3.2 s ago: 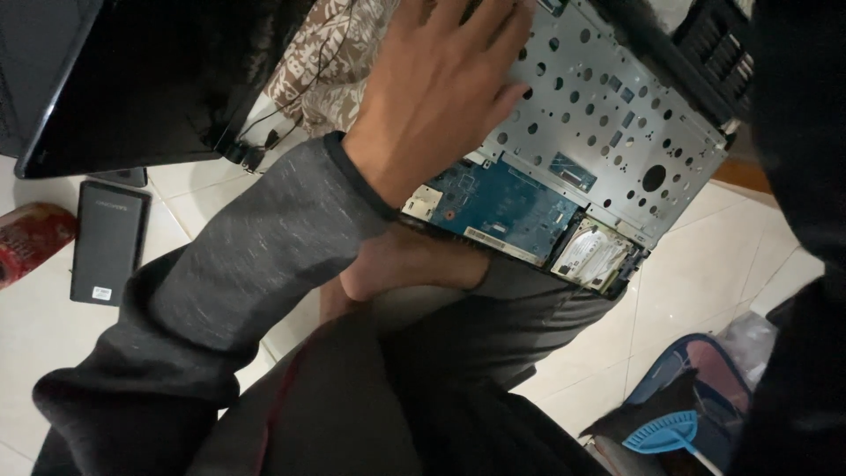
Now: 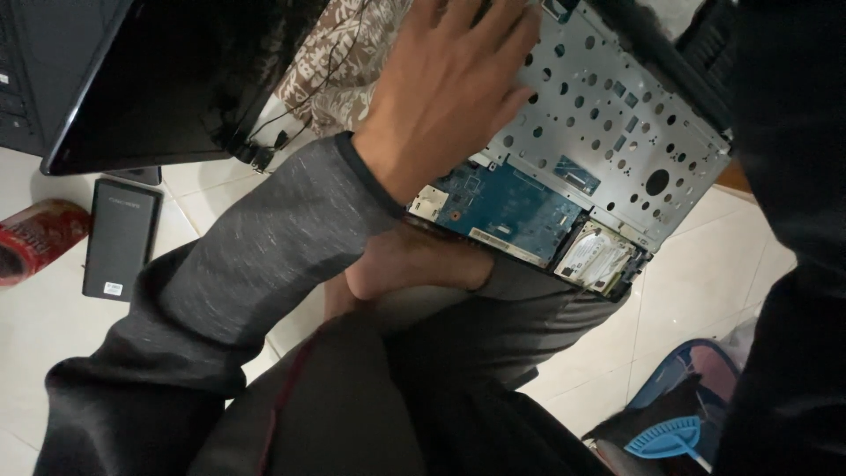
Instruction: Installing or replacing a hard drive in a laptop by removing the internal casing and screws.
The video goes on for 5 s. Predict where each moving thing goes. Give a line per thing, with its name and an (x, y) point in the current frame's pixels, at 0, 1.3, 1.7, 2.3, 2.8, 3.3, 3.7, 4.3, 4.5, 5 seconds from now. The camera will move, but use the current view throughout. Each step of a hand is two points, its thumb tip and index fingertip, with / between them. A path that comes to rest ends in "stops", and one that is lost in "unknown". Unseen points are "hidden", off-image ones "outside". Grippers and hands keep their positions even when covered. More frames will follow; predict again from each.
left hand: (523, 80)/outside (517, 78)/outside (508, 79)/outside (512, 88)/(540, 3) (523, 55)/outside (535, 14)/outside (528, 6)/outside (518, 17)/outside (522, 21)/outside (531, 45)/outside

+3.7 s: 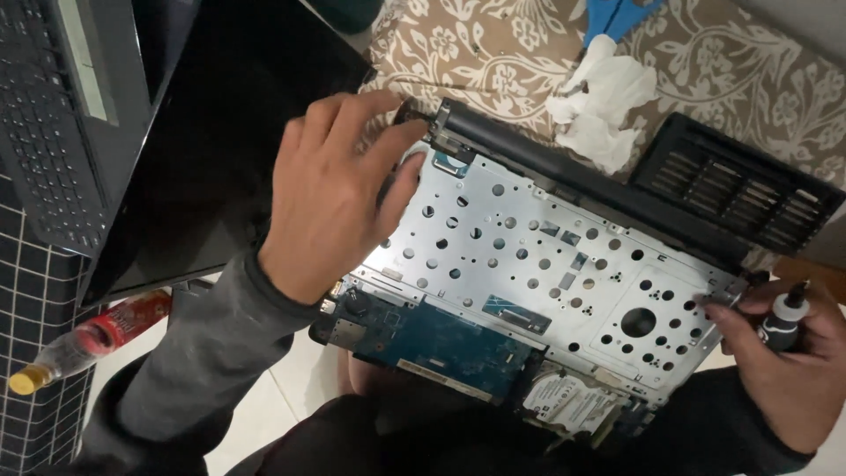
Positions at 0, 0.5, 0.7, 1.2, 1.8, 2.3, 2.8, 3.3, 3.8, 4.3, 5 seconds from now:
black and white screwdriver: (785, 319) (774, 313) (785, 312) (808, 303) (547, 153) (520, 98) (517, 106) (527, 73) (549, 84) (547, 120) (532, 132)
left hand: (419, 156)/(418, 121) (424, 158)/(421, 110) (432, 159)/(417, 119) (449, 176)/(431, 120) (442, 191)/(421, 122) (438, 194)/(428, 129) (442, 199)/(428, 122) (443, 197)/(434, 121) (446, 197)/(435, 119) (436, 220)/(439, 164) (434, 210)/(429, 152)
right hand: (714, 311)/(754, 314) (743, 329)/(753, 293) (755, 345)/(778, 280) (790, 347)/(787, 310) (511, 173)/(535, 131) (491, 102)/(507, 72) (486, 111)/(500, 72) (488, 86)/(486, 75) (505, 90)/(500, 105) (517, 122)/(518, 113) (505, 158)/(520, 114)

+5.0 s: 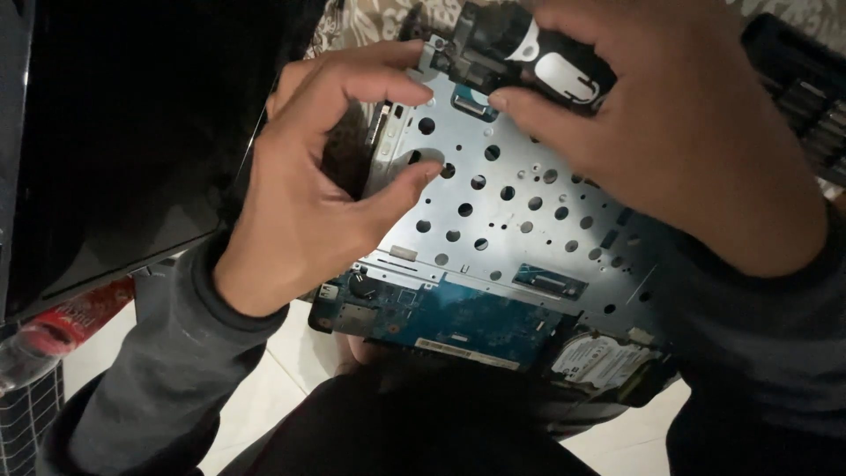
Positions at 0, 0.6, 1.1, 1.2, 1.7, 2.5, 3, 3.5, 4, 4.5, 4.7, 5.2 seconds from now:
black and white screwdriver: (555, 63) (568, 68) (574, 69) (577, 69) (588, 74) (579, 99) (579, 101) (597, 98) (589, 93) (582, 93) (580, 95) (591, 84)
perforated silver metal plate: (553, 212) (553, 212) (553, 212) (553, 212) (557, 213) (559, 229) (561, 224) (565, 220) (565, 223) (561, 218) (575, 220) (575, 220)
left hand: (431, 179)/(422, 103) (426, 169)/(424, 110) (430, 162)/(433, 99) (434, 166)/(434, 103) (434, 178)/(421, 112) (392, 129)/(379, 94) (400, 122)/(388, 110) (412, 110)/(401, 101) (411, 120)/(398, 116) (410, 107)/(418, 54) (438, 88)/(421, 64) (444, 82)/(418, 98)
right hand: (518, 101)/(538, 38) (525, 104)/(549, 50) (528, 100)/(549, 49) (532, 100)/(554, 49) (537, 104)/(559, 58) (536, 126)/(563, 111) (533, 132)/(548, 96) (546, 119)/(564, 80) (543, 114)/(577, 82) (533, 111)/(558, 76) (530, 122)/(555, 73) (543, 132)/(561, 95)

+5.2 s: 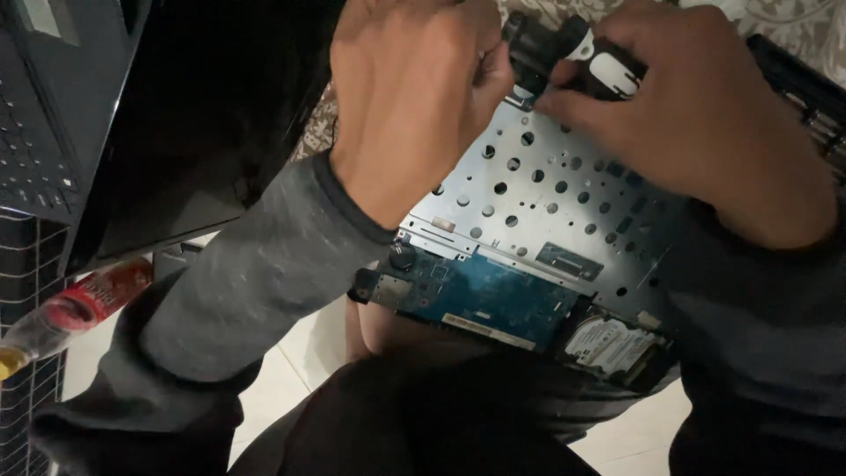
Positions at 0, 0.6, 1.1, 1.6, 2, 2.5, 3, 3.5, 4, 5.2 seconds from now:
black and white screwdriver: (603, 66) (693, 221) (748, 315) (743, 309) (754, 340) (683, 372) (527, 399) (514, 414) (511, 413) (509, 421)
tiny screw: hidden hidden hidden hidden hidden hidden (442, 371) (445, 378) (449, 377) (448, 392)
left hand: (490, 49)/(468, 59) (351, 91)/(346, 84) (358, 222)/(373, 183) (376, 237)/(414, 213) (337, 237)/(379, 203) (394, 261)/(393, 248) (422, 379)/(428, 379) (416, 397)/(442, 387) (424, 395)/(443, 387) (425, 401)/(445, 398)
right hand: (560, 109)/(577, 77) (732, 194)/(746, 169) (705, 285)/(724, 289) (699, 283)/(719, 288) (731, 301)/(737, 309) (663, 342)/(685, 354) (523, 418)/(524, 390) (509, 432)/(510, 407) (507, 427)/(510, 404) (506, 437)/(502, 412)

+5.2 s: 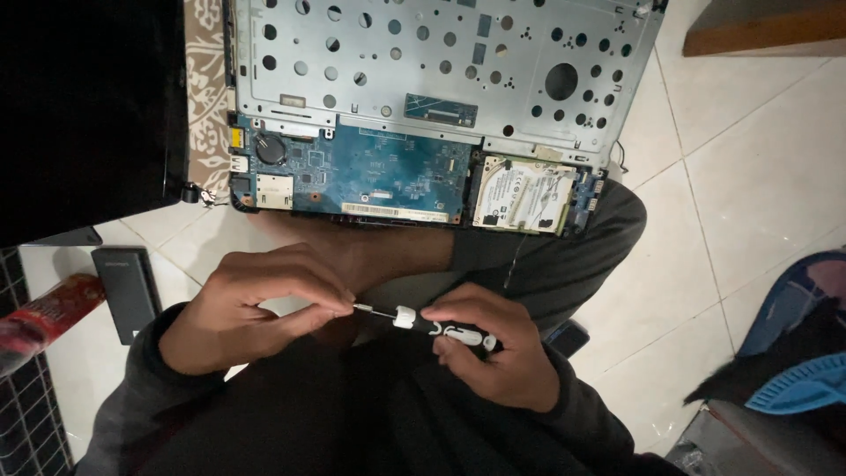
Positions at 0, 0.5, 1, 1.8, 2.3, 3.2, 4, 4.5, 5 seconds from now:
black and white screwdriver: (439, 328) (434, 337) (444, 327) (460, 312) (500, 301) (652, 221) (612, 192) (630, 191) (632, 203)
left hand: (335, 321)/(346, 309) (342, 322)/(352, 309) (364, 301)/(358, 273) (414, 265)/(412, 190) (432, 215)/(413, 136) (436, 211)/(434, 111) stops
right hand: (443, 346)/(426, 319) (437, 359)/(409, 313) (429, 350)/(380, 298) (460, 330)/(426, 283) (492, 313)/(471, 267) (660, 229)/(604, 185) (657, 220)/(616, 163) (653, 204)/(646, 179) (660, 223)/(641, 186)

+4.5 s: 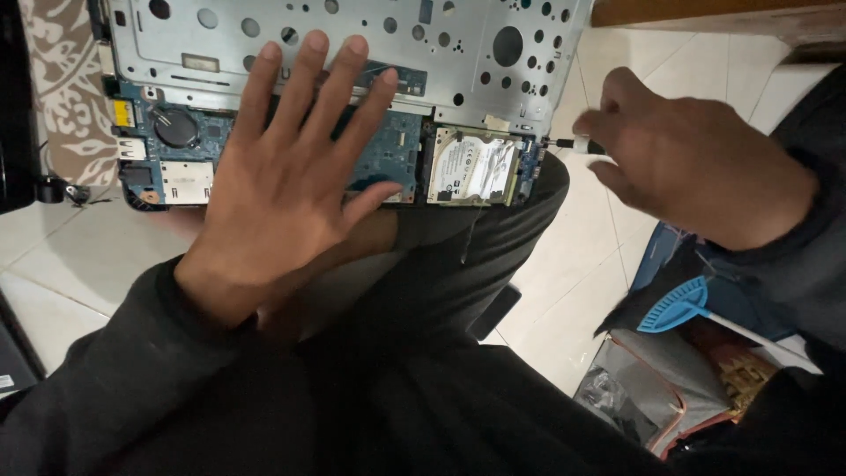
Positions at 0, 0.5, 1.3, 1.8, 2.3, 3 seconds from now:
black and white screwdriver: (587, 145) (590, 158) (595, 169) (598, 175) (604, 175) (619, 174)
right hand: (610, 156)/(601, 132) (618, 174)/(597, 140) (591, 202)/(560, 140) (590, 190)/(561, 140) (594, 188)/(563, 146) (613, 188)/(571, 145)

